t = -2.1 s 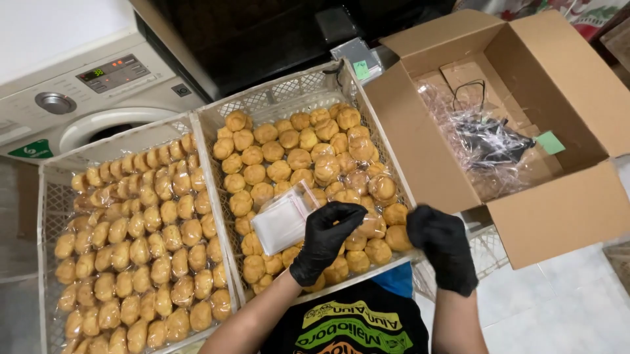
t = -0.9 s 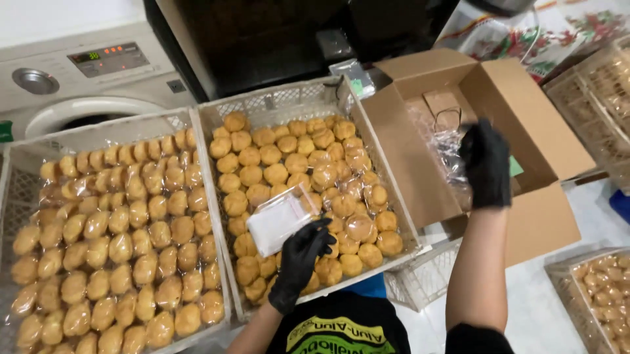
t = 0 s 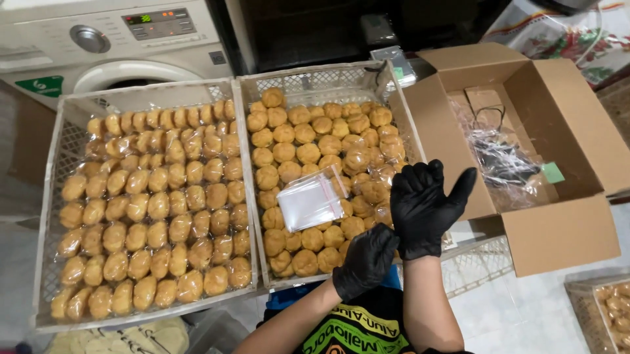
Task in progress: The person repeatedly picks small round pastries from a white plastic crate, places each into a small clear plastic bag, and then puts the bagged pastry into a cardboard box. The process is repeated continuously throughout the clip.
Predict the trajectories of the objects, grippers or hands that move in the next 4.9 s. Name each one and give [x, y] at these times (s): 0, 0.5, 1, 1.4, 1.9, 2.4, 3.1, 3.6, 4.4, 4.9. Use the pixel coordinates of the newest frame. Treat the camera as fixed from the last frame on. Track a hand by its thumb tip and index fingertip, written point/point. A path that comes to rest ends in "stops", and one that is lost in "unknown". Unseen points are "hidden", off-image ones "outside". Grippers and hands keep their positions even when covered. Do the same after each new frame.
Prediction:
round golden pastry: [273, 97] [273, 97] [273, 97] [273, 97] [273, 97] [270, 96] [327, 177] [366, 175] [364, 178] [362, 184]
small clear plastic bag: hidden hidden hidden hidden hidden hidden hidden [326, 162] [363, 172] [364, 177]
left hand: [393, 236]/[392, 242] [389, 227]/[383, 236] [376, 181]/[374, 172] [360, 173]/[363, 168] [311, 176]/[315, 153] [309, 182]/[318, 165] [309, 179]/[312, 174] [315, 169]/[317, 152] [358, 188]/[350, 166] [368, 191]/[362, 167]
right hand: [478, 175]/[439, 166] [483, 180]/[450, 117] [471, 164]/[423, 126] [452, 159]/[406, 133] [404, 122]/[382, 132] [262, 99]/[272, 89] [320, 178]/[311, 158] [363, 179]/[363, 159] [378, 189]/[378, 168] [375, 188]/[373, 170]

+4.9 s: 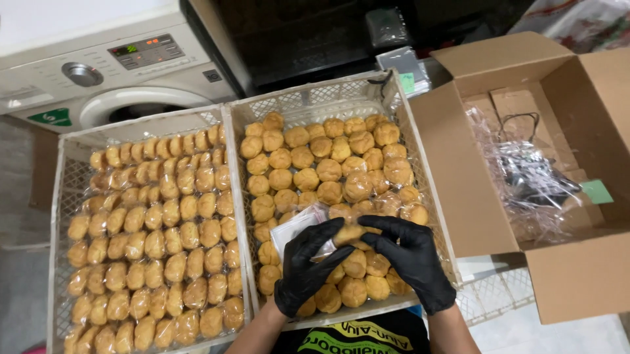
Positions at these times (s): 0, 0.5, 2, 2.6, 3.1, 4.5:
round golden pastry: [350, 234] [346, 247] [346, 244] [339, 240] [349, 256] hidden
small clear plastic bag: [349, 232] [347, 243] [347, 238] [341, 244] [350, 253] hidden
left hand: [352, 251]/[344, 227] [347, 255]/[336, 233] [345, 225]/[350, 211] [328, 219]/[342, 212] [340, 240]/[346, 219] [310, 215]/[312, 210]
right hand: [364, 241]/[363, 220] [377, 249]/[363, 239] [537, 126]/[525, 113] [363, 244]/[358, 234] [374, 233]/[364, 237] [268, 122]/[276, 101]

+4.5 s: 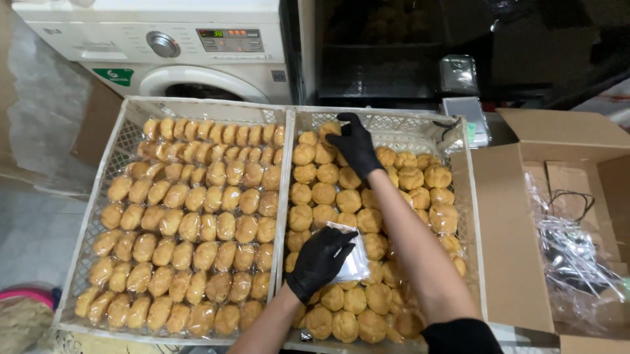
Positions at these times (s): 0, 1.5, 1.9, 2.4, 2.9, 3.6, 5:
round golden pastry: [330, 132] [412, 269] [414, 278] [399, 290] [390, 303] [392, 317] [386, 287]
small clear plastic bag: hidden [404, 268] [409, 275] [398, 287] [393, 292] [399, 305] [387, 282]
left hand: [353, 244]/[357, 239] [402, 286]/[403, 257] [404, 291]/[406, 265] [408, 304]/[414, 276] [402, 286]/[403, 259] [402, 300]/[406, 272] [379, 270]/[394, 268]
right hand: [327, 138]/[340, 120] [416, 284]/[426, 259] [422, 296]/[427, 269] [413, 298]/[408, 282] [409, 283]/[409, 268] [428, 272]/[428, 272] [398, 294]/[411, 246]

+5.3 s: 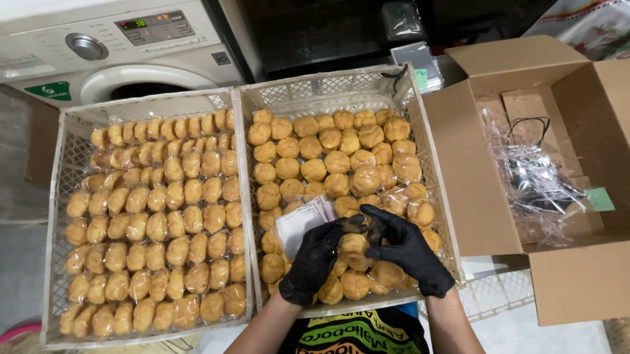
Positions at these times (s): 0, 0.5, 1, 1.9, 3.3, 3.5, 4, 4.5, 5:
round golden pastry: [353, 248] [362, 276] [358, 245] [358, 245] [358, 245] [358, 245] [358, 245] hidden hidden
round golden pastry: [263, 117] [263, 117] [263, 117] [263, 117] [255, 125] [289, 102] [380, 235] [382, 256] [379, 233]
small clear plastic bag: [355, 242] [362, 272] [358, 245] [358, 245] [358, 245] [358, 245] [358, 245] hidden hidden
small clear plastic bag: hidden hidden hidden hidden hidden hidden [344, 192] [363, 235] [364, 237]
left hand: [340, 233]/[354, 223] [352, 264]/[346, 251] [358, 242]/[366, 234] [307, 204]/[318, 198] [291, 193]/[296, 189] [295, 188]/[297, 180] [310, 204]/[318, 190] [356, 242]/[356, 220] [361, 248]/[357, 230]
right hand: [366, 255]/[365, 208] [387, 254]/[373, 258] [388, 254]/[373, 237] [358, 278]/[400, 193] [252, 135]/[256, 116] [298, 92]/[293, 90] [375, 245]/[370, 206] [373, 265]/[369, 247] [376, 243]/[392, 219]

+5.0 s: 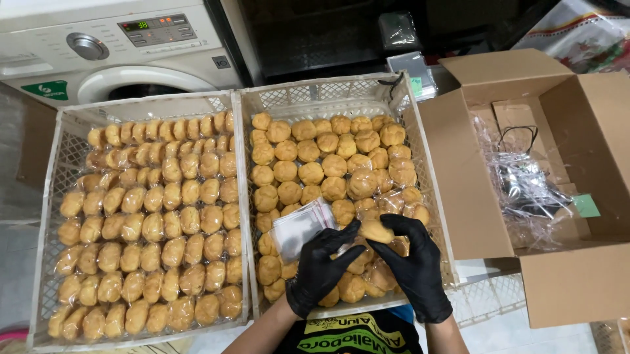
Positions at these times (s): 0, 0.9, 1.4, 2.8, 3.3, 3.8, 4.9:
round golden pastry: [377, 231] [362, 251] [361, 261] [362, 246] [358, 257] [337, 272] [147, 151]
small clear plastic bag: [362, 236] [361, 251] [367, 256] [362, 243] [361, 256] [348, 270] [149, 150]
left hand: [359, 246]/[355, 228] [375, 259]/[372, 231] [376, 264]/[375, 238] [355, 242]/[361, 208] [350, 238]/[365, 229] [330, 263]/[356, 234] [158, 153]/[161, 144]
right hand: [374, 242]/[390, 218] [382, 254]/[376, 241] [384, 259]/[369, 247] [517, 207]/[503, 196] [382, 252]/[382, 222] [383, 270]/[372, 278] [402, 230]/[395, 225]

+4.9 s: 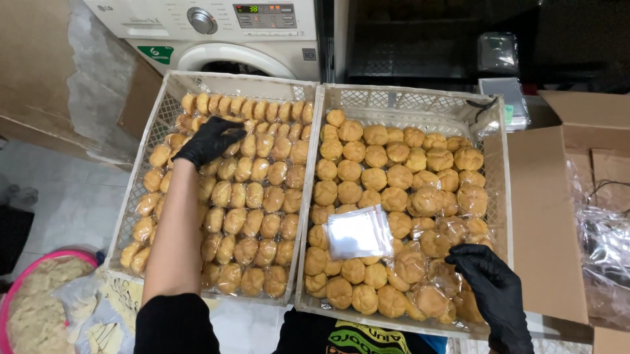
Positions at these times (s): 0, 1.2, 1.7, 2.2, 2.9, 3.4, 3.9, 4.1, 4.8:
round golden pastry: [431, 300] [431, 300] [431, 300] [432, 305] [434, 311] [433, 307] [440, 307] [435, 286] [189, 119]
round golden pastry: [411, 267] [411, 267] [411, 267] [408, 266] [339, 160] [216, 134] [210, 136] hidden hidden
round golden pastry: [234, 125] [244, 137] hidden hidden hidden hidden hidden hidden hidden
small clear plastic bag: [431, 300] [431, 300] [431, 300] [430, 305] [429, 311] [428, 307] [436, 307] [430, 286] [189, 119]
small clear plastic bag: [411, 267] [411, 267] [411, 267] [408, 266] [341, 161] [216, 134] [210, 136] hidden hidden
small clear plastic bag: [234, 125] [244, 137] hidden hidden hidden hidden hidden hidden hidden
left hand: [242, 129]/[244, 121] [248, 134]/[253, 128] [269, 144]/[279, 132] [409, 258]/[417, 251] [350, 183]/[348, 154] [223, 131]/[218, 126] [224, 150]/[219, 129] [295, 172]/[289, 132] [203, 123]/[195, 99]
right hand: [462, 262]/[455, 254] [459, 261]/[449, 253] [454, 263]/[446, 255] [425, 295]/[438, 281] [428, 313]/[433, 293] [429, 310]/[434, 291] [436, 306]/[444, 297] [441, 291]/[441, 275] [473, 272]/[468, 262]

